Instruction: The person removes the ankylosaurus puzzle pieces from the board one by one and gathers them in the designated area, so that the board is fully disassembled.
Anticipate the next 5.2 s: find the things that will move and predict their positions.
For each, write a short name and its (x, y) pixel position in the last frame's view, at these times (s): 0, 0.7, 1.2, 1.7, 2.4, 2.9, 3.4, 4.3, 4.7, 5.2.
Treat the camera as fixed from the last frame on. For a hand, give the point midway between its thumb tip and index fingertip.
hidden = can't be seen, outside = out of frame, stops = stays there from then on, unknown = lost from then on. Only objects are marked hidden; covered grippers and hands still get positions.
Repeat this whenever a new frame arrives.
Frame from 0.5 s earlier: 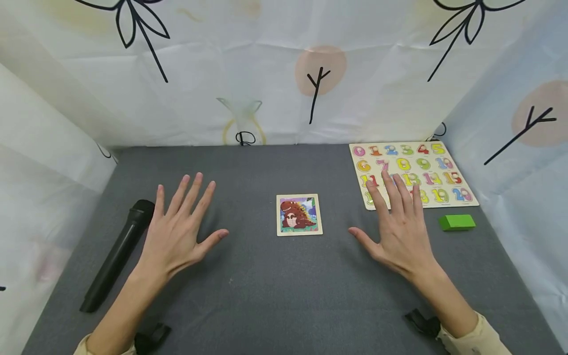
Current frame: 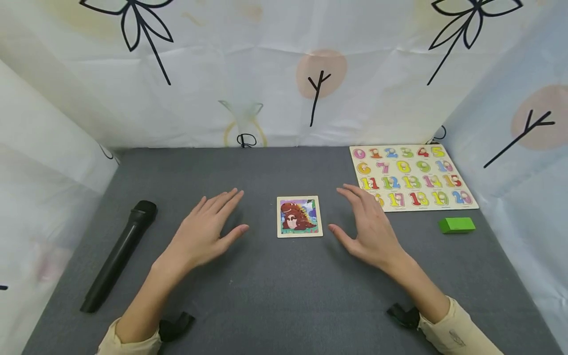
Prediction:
left hand: (243, 212) (274, 230) (279, 233) stops
right hand: (333, 208) (292, 209) (283, 206) stops

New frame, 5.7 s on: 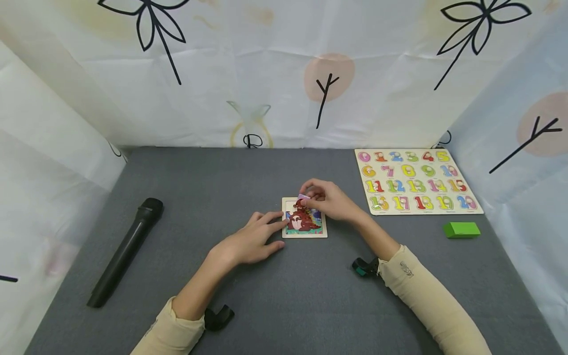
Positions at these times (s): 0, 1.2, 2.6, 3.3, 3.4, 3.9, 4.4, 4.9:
pink and red corner puzzle piece: (304, 199) (331, 198) (327, 201) (325, 202) (325, 202) hidden hidden hidden
right hand: (300, 199) (329, 197) (324, 200) (324, 199) (324, 199) (310, 202) (290, 207) (289, 209)

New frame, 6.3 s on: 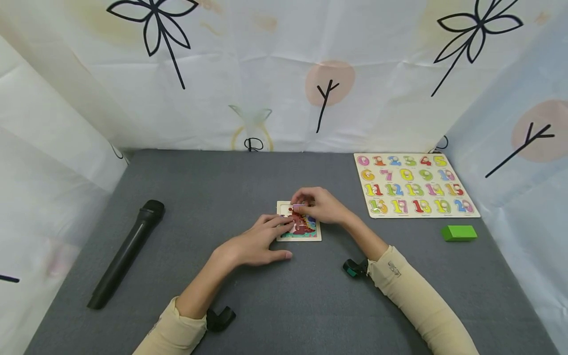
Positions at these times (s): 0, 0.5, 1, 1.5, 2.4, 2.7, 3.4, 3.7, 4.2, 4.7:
purple and red edge puzzle piece: (298, 208) (301, 207) (321, 204) (337, 203) (337, 203) (337, 203) (337, 203) hidden hidden hidden
right hand: (291, 207) (297, 204) (319, 202) (335, 201) (335, 202) (334, 201) (335, 201) (329, 202) (314, 208) (302, 212)

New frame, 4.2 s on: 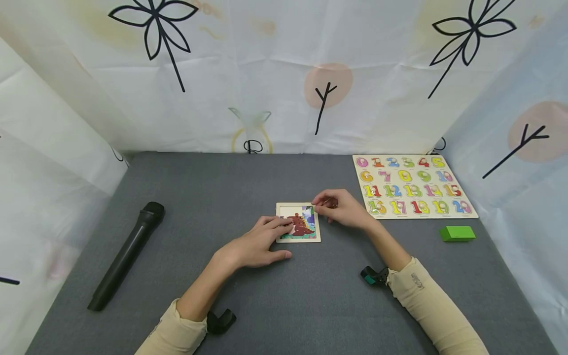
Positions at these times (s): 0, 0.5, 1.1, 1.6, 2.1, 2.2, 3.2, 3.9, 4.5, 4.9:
purple, white and green corner puzzle piece: (309, 212) (307, 211) (308, 210) (308, 210) (311, 209) (312, 208) (351, 205) stops
right hand: (313, 209) (301, 213) (301, 217) (301, 216) (305, 209) (307, 209) (350, 202) stops

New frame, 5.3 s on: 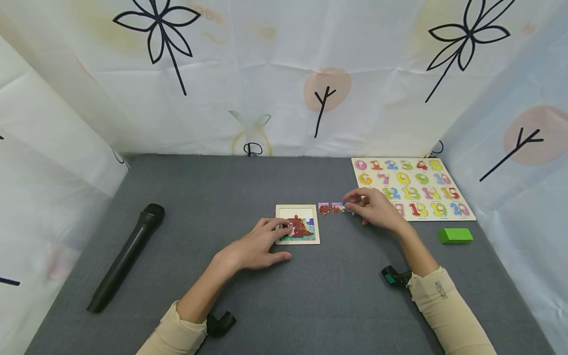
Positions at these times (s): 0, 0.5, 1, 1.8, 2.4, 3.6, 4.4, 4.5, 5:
blue and red edge puzzle piece: hidden hidden hidden (285, 222) (284, 222) (285, 223) (296, 216) (301, 215) (321, 214)
right hand: (344, 205) (328, 209) (314, 213) (288, 218) (279, 222) (281, 223) (294, 215) (298, 215) (321, 214)

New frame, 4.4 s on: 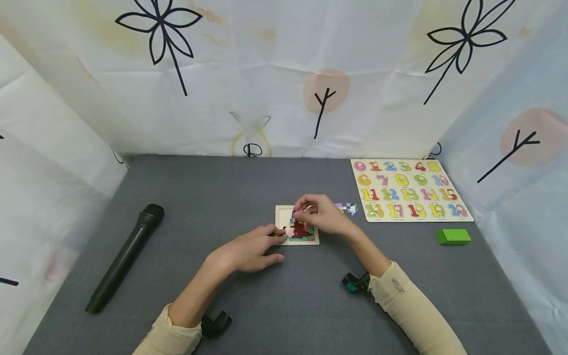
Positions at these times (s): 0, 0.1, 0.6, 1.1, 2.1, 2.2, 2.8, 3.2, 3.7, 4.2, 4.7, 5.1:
blue and red edge puzzle piece: (296, 216) (301, 216) (321, 215) (324, 221) (323, 221) (324, 221) hidden hidden hidden hidden hidden hidden
right hand: (294, 215) (298, 215) (321, 214) (324, 221) (322, 222) (322, 222) (314, 222) (304, 223) (293, 224) stops

